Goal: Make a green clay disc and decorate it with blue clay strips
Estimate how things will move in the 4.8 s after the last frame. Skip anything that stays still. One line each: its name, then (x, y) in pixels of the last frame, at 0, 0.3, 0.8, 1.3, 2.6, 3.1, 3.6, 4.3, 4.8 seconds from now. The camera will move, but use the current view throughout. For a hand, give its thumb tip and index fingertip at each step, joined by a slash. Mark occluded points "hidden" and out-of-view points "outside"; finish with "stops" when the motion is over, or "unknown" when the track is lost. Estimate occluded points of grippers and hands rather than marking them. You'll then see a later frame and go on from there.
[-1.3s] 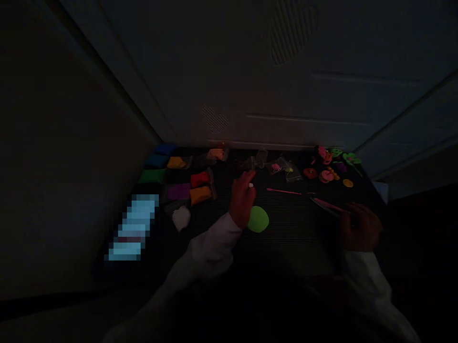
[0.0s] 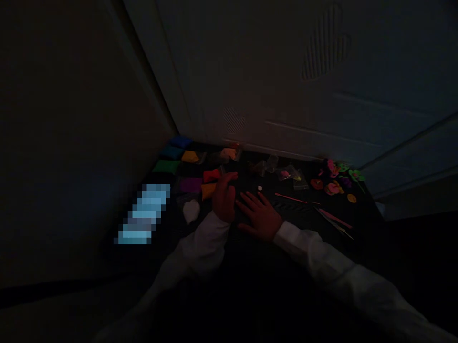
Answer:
blue clay packet: (180, 143) (180, 143) (180, 143) (180, 143) (180, 143) (180, 143) (180, 143) (189, 125) (284, 153)
green clay disc: (265, 222) (265, 222) hidden hidden hidden (258, 229) (262, 221) stops
left hand: (231, 187)/(237, 175) (226, 187)/(233, 175) (222, 186)/(231, 175) (223, 185)/(232, 176) (223, 185)/(230, 175) (233, 185)/(233, 178) (174, 138)/(170, 133) (202, 134)/(195, 130) (296, 161)/(287, 147)
right hand: (239, 229)/(237, 203) (255, 204)/(248, 191) (239, 230)/(232, 208) (239, 231)/(232, 208) (240, 231)/(232, 210) (246, 227)/(239, 202) (271, 218)/(267, 205) (278, 211)/(273, 204) (311, 172)/(306, 166)

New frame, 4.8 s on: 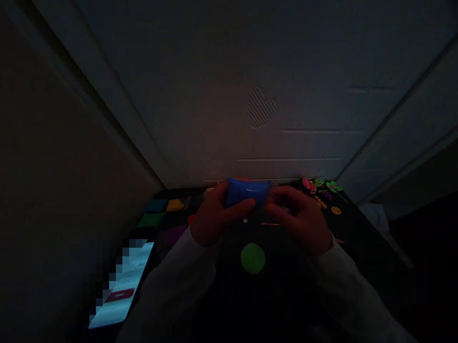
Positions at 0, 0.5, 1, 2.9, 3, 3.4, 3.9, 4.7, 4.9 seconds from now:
blue clay packet: (248, 191) (243, 184) (248, 184) (331, 152) (325, 154) (247, 195) (234, 215) (234, 220) (234, 221)
bag of white clay: (177, 263) (177, 263) (177, 263) (177, 263) (177, 263) (177, 263) (177, 263) (226, 232) (240, 209)
small white clay ball: (245, 221) (245, 221) (245, 221) (245, 221) (246, 220) hidden hidden hidden (228, 194)
left hand: (251, 201)/(246, 187) (242, 187)/(245, 180) (243, 185)/(245, 180) (245, 223)/(248, 217) (247, 221)/(250, 219) (205, 225)/(204, 229) unknown
right hand: (266, 208)/(264, 201) (262, 193)/(261, 195) (261, 193)/(264, 195) (342, 163)/(341, 168) (337, 165)/(337, 169) (258, 197)/(260, 200) (247, 204)/(248, 204) (237, 225)/(234, 229) (251, 206)/(251, 209)

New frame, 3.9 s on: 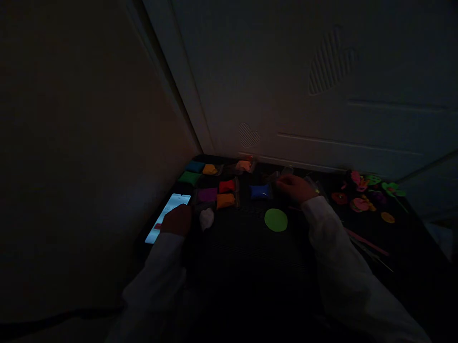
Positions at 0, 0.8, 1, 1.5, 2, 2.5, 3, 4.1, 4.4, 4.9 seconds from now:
bag of white clay: (206, 218) (256, 202) (276, 183) (284, 152) (286, 154) (285, 159) (283, 154) (283, 154) (284, 163) (283, 174)
right hand: (277, 183)/(277, 183) (269, 198)/(264, 202) (287, 183)/(285, 187) (293, 169)/(291, 169) (290, 172)/(292, 174) (293, 172)/(296, 176) (291, 169)/(294, 171) (294, 164)/(295, 166) (294, 169)/(294, 170) (275, 196)/(276, 161)

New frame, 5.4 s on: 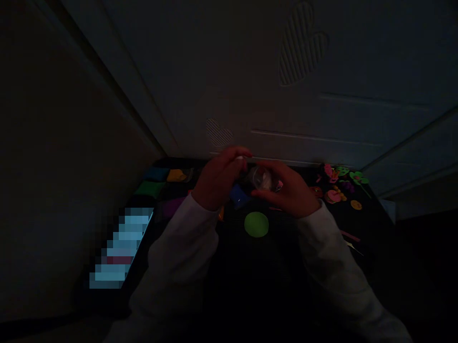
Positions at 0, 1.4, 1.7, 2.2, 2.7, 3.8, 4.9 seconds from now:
bag of white clay: (262, 179) hidden (263, 168) (265, 179) (262, 176) (265, 177) (265, 182)
left hand: (244, 161)/(251, 159) (269, 177)/(266, 174) (266, 176)/(266, 180) (265, 178)/(262, 169) (258, 171)/(257, 172) (260, 170)/(259, 168) (264, 170)/(256, 165)
right hand: (254, 196)/(256, 165) (262, 181)/(259, 151) (260, 181)/(260, 150) (270, 170)/(266, 169) (273, 170)/(271, 169) (277, 173)/(275, 172) (275, 170)/(272, 168)

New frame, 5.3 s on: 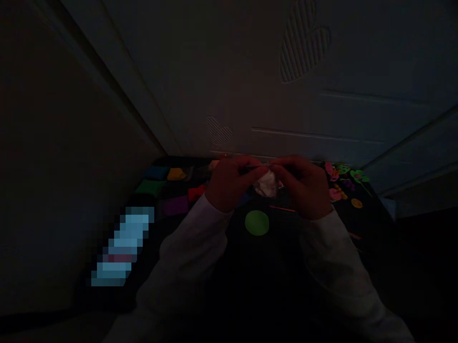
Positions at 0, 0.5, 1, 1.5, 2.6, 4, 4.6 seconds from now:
blue clay packet: (243, 199) hidden hidden hidden (235, 190) (307, 142) (308, 144)
bag of white clay: (267, 183) (270, 176) (285, 167) hidden (170, 235) hidden (178, 212)
left hand: (268, 169)/(265, 174) (275, 174)/(274, 175) (282, 182)/(277, 185) (281, 188)/(281, 182) (224, 215)/(219, 196) (242, 164)/(240, 157) (249, 176)/(244, 163)
right hand: (275, 169)/(271, 166) (285, 162)/(282, 159) (297, 155)/(297, 154) (293, 161)/(292, 159) (240, 196)/(238, 188) (325, 151)/(320, 154) (324, 152)/(320, 155)

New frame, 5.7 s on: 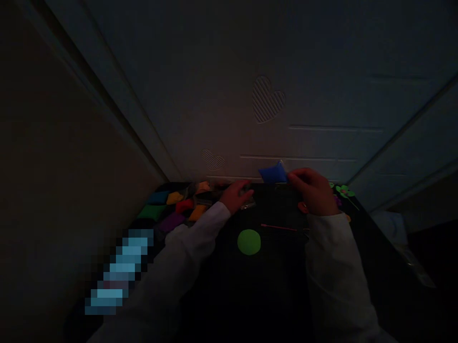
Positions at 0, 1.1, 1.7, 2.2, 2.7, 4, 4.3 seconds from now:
blue clay packet: (273, 173) (252, 174) (249, 178) (252, 175) (250, 176) (243, 182) (247, 186)
small clear bags of clay bits: (248, 202) (232, 198) (232, 198) (232, 198) (232, 198) hidden hidden
left hand: (252, 194)/(254, 185) (253, 195)/(250, 191) (247, 195)/(248, 196) (251, 193)/(251, 193) (250, 192)/(252, 192) (244, 191)/(241, 182) (242, 195)/(246, 183)
right hand: (290, 176)/(289, 177) (257, 194)/(259, 195) (255, 199)/(255, 197) (256, 196)/(255, 194) (255, 196)/(253, 193) (251, 192)/(252, 192) (256, 191)/(258, 191)

